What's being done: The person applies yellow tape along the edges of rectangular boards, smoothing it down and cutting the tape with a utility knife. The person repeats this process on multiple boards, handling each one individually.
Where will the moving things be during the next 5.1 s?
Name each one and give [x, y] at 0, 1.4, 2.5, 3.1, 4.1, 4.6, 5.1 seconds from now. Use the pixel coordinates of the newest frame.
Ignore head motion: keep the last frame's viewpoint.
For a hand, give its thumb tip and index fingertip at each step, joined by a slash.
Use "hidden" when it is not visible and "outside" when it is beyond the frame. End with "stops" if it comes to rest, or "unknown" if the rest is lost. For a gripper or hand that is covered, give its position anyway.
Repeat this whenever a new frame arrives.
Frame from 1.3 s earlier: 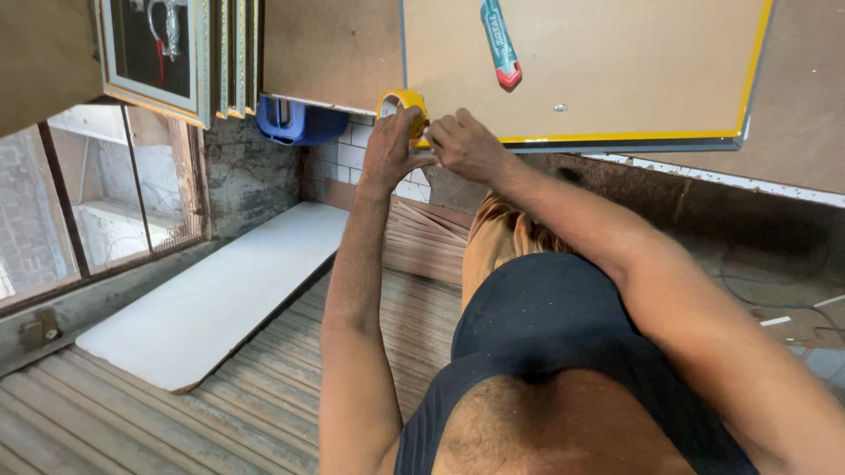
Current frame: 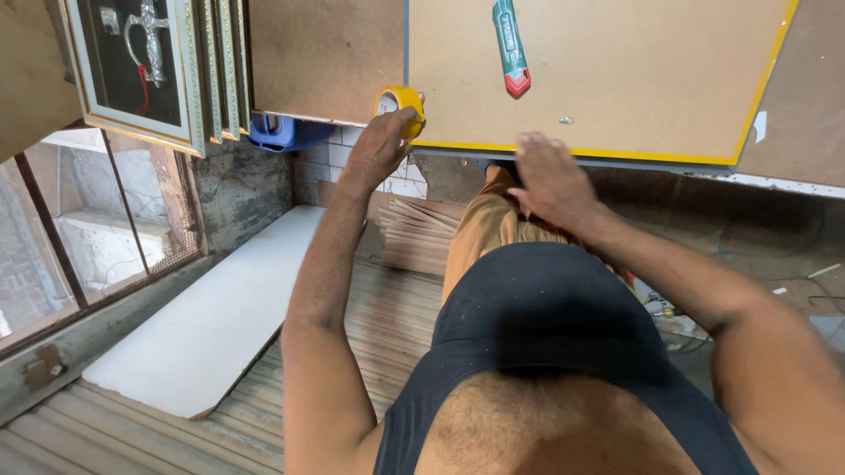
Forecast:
yellow tape roll: [400, 111] [415, 160] [449, 146] [446, 138] [457, 129] [463, 134] [463, 135]
teal and red utility knife: [511, 49] [511, 49] [511, 49] [511, 49] [511, 49] [553, 26] [466, 128]
left hand: [414, 145]/[413, 112] [429, 166]/[414, 138] [463, 142]/[452, 136] [462, 132]/[455, 128] [467, 117]/[461, 119] [474, 116]/[469, 117] [473, 116]/[469, 114]
right hand: [512, 194]/[522, 146] [441, 150]/[435, 123] outside outside [496, 9]/outside [581, 28]/outside [502, 117]/[506, 102]

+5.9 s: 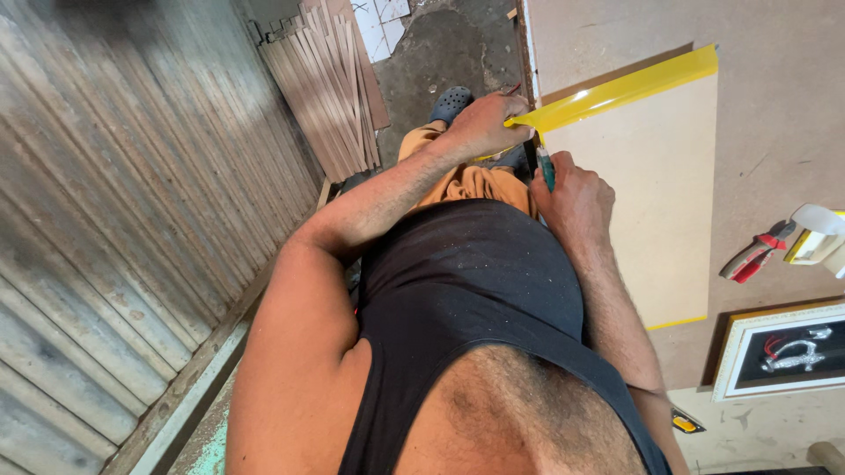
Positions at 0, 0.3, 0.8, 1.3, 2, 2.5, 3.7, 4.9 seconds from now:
yellow tape roll: [503, 131] [507, 136] [462, 105] [504, 122] [501, 122] [493, 121] [693, 314] [689, 208]
teal and red utility knife: [545, 165] [548, 174] [652, 169] [641, 231] [628, 302] stops
left hand: [530, 134]/[526, 121] [532, 141]/[530, 123] [484, 119]/[474, 88] [532, 155]/[526, 128] [534, 144]/[517, 110] [526, 143]/[507, 110] [696, 331]/[700, 314] [682, 216]/[686, 207]
right hand: [538, 174]/[554, 171] [541, 184]/[558, 181] [628, 177]/[640, 163] [580, 151]/[569, 135] [545, 143]/[545, 135] [582, 114]/[584, 111] [690, 326]/[703, 320] [705, 340]/[702, 344]

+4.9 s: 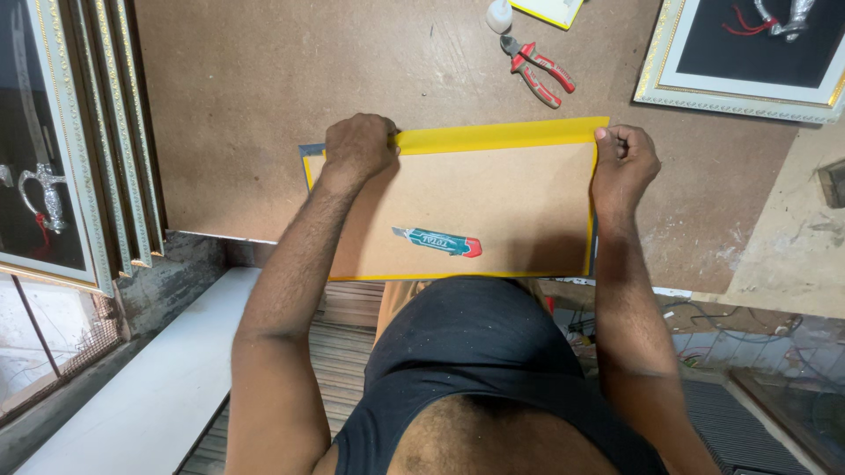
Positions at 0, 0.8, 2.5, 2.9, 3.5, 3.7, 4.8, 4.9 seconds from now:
yellow tape roll: [392, 139] [401, 142] [297, 157] [298, 158] [295, 156] [295, 153] [289, 142] [266, 134]
teal and red utility knife: [438, 241] [438, 241] [438, 241] [438, 241] [430, 235] [431, 217] [397, 217] [400, 212]
left hand: [394, 151]/[395, 137] [394, 151]/[401, 143] [302, 168]/[309, 156] [301, 169]/[309, 158] [302, 163]/[302, 160] [301, 163]/[302, 159] [289, 145]/[290, 144] [274, 136]/[274, 133]
right hand: [600, 133]/[606, 138] [514, 153]/[546, 122] [567, 163]/[573, 152] [484, 151]/[545, 132] [383, 252]/[415, 191] [404, 235]/[426, 216] [364, 229]/[390, 222] [372, 223]/[395, 213]

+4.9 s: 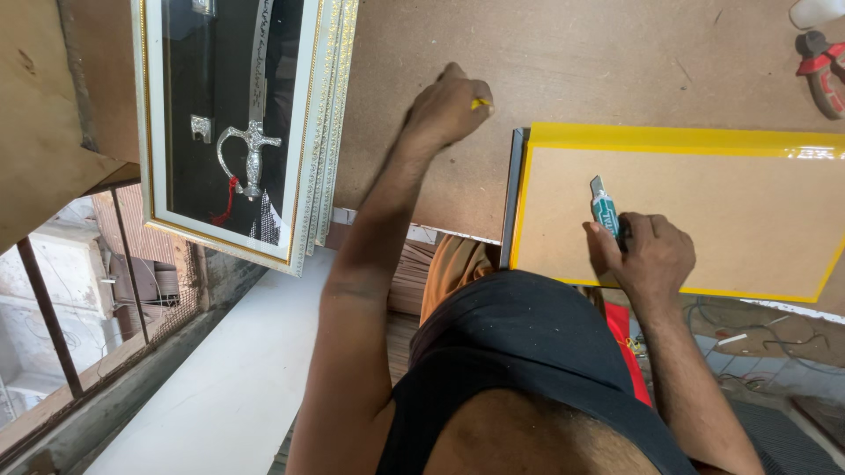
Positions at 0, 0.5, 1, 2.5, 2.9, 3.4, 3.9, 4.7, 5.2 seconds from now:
yellow tape roll: [478, 104] [517, 148] [519, 149] [522, 152] [528, 150] [569, 129] [543, 214] [527, 212] outside
teal and red utility knife: [605, 212] [618, 242] [618, 242] [618, 242] [618, 242] [618, 242] [662, 146] [720, 112] [720, 112]
rectangular display frame with brown backing board: [684, 212] [684, 212] [684, 212] [684, 212] [684, 212] [684, 212] [716, 217] [726, 223] outside
left hand: [490, 108]/[485, 104] [546, 165]/[531, 134] [555, 183]/[542, 144] [560, 182]/[542, 138] [568, 175]/[546, 130] [599, 163]/[580, 115] [574, 216]/[540, 193] [570, 214]/[524, 192] outside
right hand: [594, 223]/[625, 216] [560, 186]/[567, 158] [819, 177]/[824, 174] [685, 171]/[682, 154] [590, 159]/[592, 134] outside [684, 172]/[725, 123] outside outside

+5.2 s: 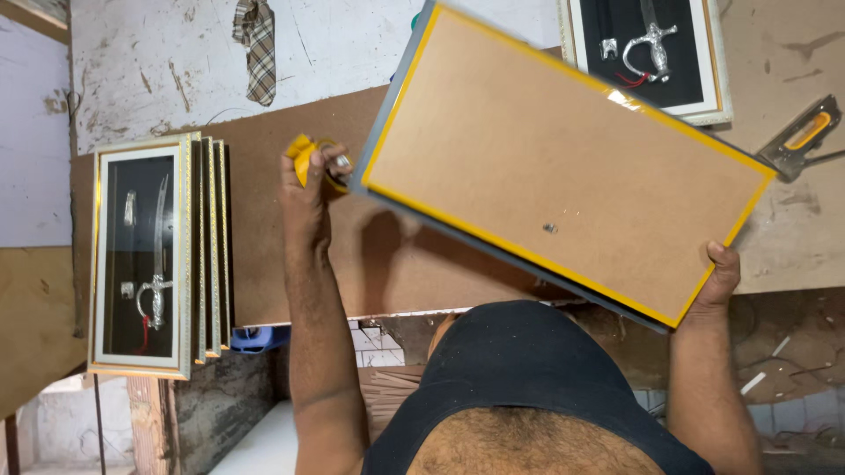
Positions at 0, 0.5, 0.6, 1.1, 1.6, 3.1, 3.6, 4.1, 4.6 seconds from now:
yellow tape roll: [314, 164] [376, 270] [361, 313] [340, 363] [318, 372] [245, 433] [228, 388] [329, 413] [445, 402]
rectangular display frame with brown backing board: [561, 165] [654, 15] [647, 15] [631, 32] [564, 48] hidden [583, 100] [583, 100] hidden
rectangular display frame with brown backing board: [143, 256] [143, 256] [143, 256] [143, 256] [143, 256] [230, 239] [357, 274] [454, 294] [457, 313]
left hand: [315, 157]/[313, 146] [362, 260]/[362, 253] [347, 302]/[343, 292] [320, 354]/[318, 350] [303, 363]/[305, 359] [230, 420]/[241, 411] [209, 386]/[222, 370] [323, 402]/[330, 391] [454, 410]/[456, 394]
right hand: [711, 248]/[690, 202] [661, 100]/[661, 76] [653, 93]/[656, 75] [639, 107]/[637, 98] [625, 96]/[600, 137] [250, 276]/[258, 258] [393, 287]/[359, 260] [481, 335]/[466, 325] [466, 405]/[466, 384]

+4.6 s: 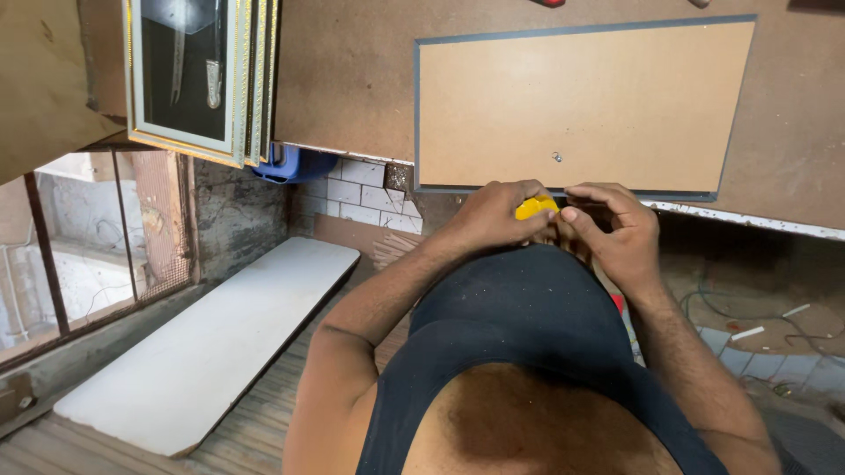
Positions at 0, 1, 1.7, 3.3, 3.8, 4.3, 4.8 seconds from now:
yellow tape roll: [536, 210] [393, 204] [399, 206] [408, 196] [405, 195] [410, 195] [409, 187]
left hand: [549, 217]/[549, 206] [410, 218]/[408, 207] [424, 208]/[403, 203] [428, 193]/[421, 194] [427, 192]/[422, 194] [430, 192]/[425, 192] [430, 187]/[427, 188]
right hand: [566, 215]/[573, 193] [717, 227]/[723, 228] [729, 203]/[735, 207] [727, 204]/[728, 198] unknown

